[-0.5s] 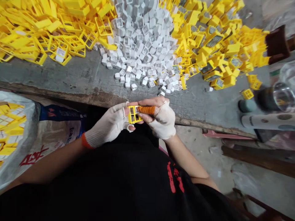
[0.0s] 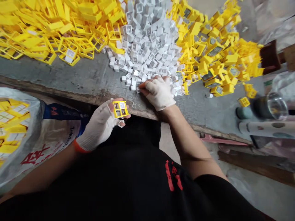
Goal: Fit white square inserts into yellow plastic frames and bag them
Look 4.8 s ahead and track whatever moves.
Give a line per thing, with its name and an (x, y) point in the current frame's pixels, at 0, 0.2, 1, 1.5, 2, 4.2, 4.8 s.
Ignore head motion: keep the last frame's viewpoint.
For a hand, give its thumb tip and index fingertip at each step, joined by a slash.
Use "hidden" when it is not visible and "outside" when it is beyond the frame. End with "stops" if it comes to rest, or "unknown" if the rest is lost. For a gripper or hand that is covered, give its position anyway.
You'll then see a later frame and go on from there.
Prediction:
yellow four-slot plastic frame: (120, 109) (120, 106) (122, 115) (109, 103) (110, 104) (142, 109) (140, 110)
white square insert: (122, 106) (120, 101) (113, 100) (109, 100) (112, 100) (145, 107) (143, 108)
white square insert: (138, 90) (135, 101) (125, 117) (108, 107) (109, 107) (138, 110) (136, 113)
left hand: (118, 100)/(122, 101) (122, 106)/(118, 96) (127, 125)/(119, 107) (104, 98)/(109, 95) (108, 99)/(111, 96) (150, 109)/(142, 106) (143, 106)/(142, 105)
right hand: (141, 87)/(140, 88) (133, 98)/(137, 101) (119, 116)/(131, 111) (133, 93)/(128, 92) (129, 97)/(128, 91) (202, 70)/(206, 59) (181, 97)/(186, 87)

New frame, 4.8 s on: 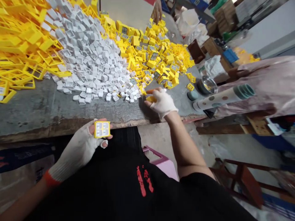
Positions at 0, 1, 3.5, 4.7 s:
yellow four-slot plastic frame: (102, 129) (103, 135) hidden hidden
yellow four-slot plastic frame: hidden hidden (127, 100) (97, 126)
yellow plastic housing: (151, 99) (112, 132) hidden hidden
left hand: (103, 125)/(104, 122) (106, 129)/(109, 126) (92, 128)/(90, 120) (93, 126)/(96, 114)
right hand: (143, 101)/(145, 91) (114, 142)/(103, 124) (132, 104)/(128, 105) (104, 133)/(101, 132)

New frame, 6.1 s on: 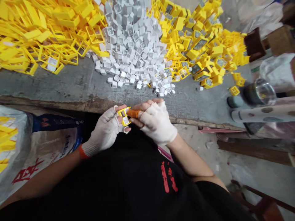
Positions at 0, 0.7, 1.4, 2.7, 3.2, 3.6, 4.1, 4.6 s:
yellow four-slot plastic frame: (124, 117) (124, 109) (125, 106) (130, 126) (134, 115) (130, 113) (125, 110) (124, 112)
yellow plastic housing: hidden hidden hidden hidden hidden hidden (144, 100) (136, 108)
white square insert: (126, 120) (123, 113) (124, 111) hidden hidden hidden hidden hidden
left hand: (127, 115)/(124, 108) (122, 104)/(121, 100) (123, 102)/(123, 99) (131, 112)/(134, 124) (141, 117)/(136, 113) unknown
right hand: (132, 111)/(131, 110) (135, 109)/(133, 105) (134, 111)/(133, 108) (138, 125)/(134, 129) (179, 73)/(178, 72) (190, 58)/(193, 61) (146, 104)/(140, 94) (134, 119)/(129, 97)

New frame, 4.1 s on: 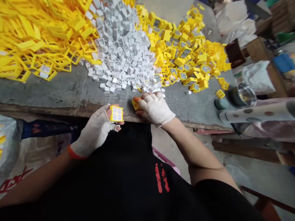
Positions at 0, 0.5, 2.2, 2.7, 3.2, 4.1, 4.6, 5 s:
yellow four-slot plastic frame: hidden hidden hidden hidden hidden (115, 88) (99, 110) (104, 113)
yellow plastic housing: (136, 104) (127, 112) hidden hidden hidden hidden hidden hidden
right hand: (139, 108)/(133, 99) (125, 123)/(121, 102) unknown

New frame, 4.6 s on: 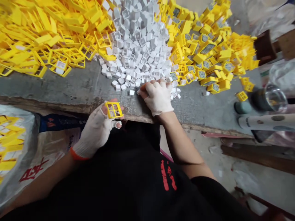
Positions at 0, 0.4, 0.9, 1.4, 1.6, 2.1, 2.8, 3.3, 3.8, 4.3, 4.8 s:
yellow four-slot plastic frame: (114, 110) (118, 112) (128, 117) (117, 114) (120, 114) (128, 129) (122, 123) (113, 115) (121, 114) (129, 119) (113, 112)
white square insert: (139, 91) (140, 96) (132, 118) (120, 117) (123, 118) (129, 135) (121, 125) (116, 119) (124, 118) (120, 117) (117, 116)
white square insert: hidden hidden hidden (133, 94) (134, 103) (134, 125) (123, 118) (115, 112) (125, 113) (121, 111) (116, 109)
white square insert: hidden hidden hidden hidden hidden hidden hidden hidden (134, 92) (130, 115) (109, 109)
left hand: (115, 104)/(116, 102) (113, 104)/(120, 103) (126, 110)/(127, 108) (113, 104)/(116, 106) (115, 104)/(122, 109) (128, 118)/(134, 125) (120, 117)/(119, 115) (110, 108)/(113, 110) (116, 105)/(122, 111) (129, 112)/(128, 112) (107, 104)/(111, 107)
right hand: (137, 92)/(140, 91) (141, 99)/(141, 94) (132, 124)/(129, 120) (127, 95)/(132, 93) (130, 106)/(131, 101) (137, 130)/(130, 126) (132, 122)/(129, 123) (136, 90)/(134, 85) (134, 96)/(133, 91) (130, 119)/(127, 116) (127, 81)/(126, 79)

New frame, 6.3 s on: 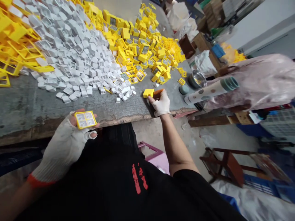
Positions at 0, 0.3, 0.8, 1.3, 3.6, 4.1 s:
yellow four-slot plastic frame: (86, 119) (94, 122) (91, 125) (88, 130) hidden hidden
yellow four-slot plastic frame: hidden hidden hidden hidden (134, 86) (84, 120)
yellow plastic housing: (148, 93) (149, 97) (102, 121) (97, 127) hidden hidden
white square insert: (90, 122) (98, 126) hidden hidden hidden hidden
white square insert: (88, 115) (98, 119) hidden hidden hidden hidden
white square insert: (81, 117) (90, 120) hidden hidden hidden hidden
white square insert: (83, 123) (90, 126) hidden hidden hidden hidden
left hand: (85, 115)/(84, 113) (93, 115)/(93, 116) (90, 117)/(96, 115) (92, 124)/(96, 115) unknown
right hand: (146, 97)/(151, 96) (155, 100)/(148, 91) (102, 135)/(91, 115) (95, 136)/(87, 122) (132, 87)/(130, 89) (105, 115)/(97, 111)

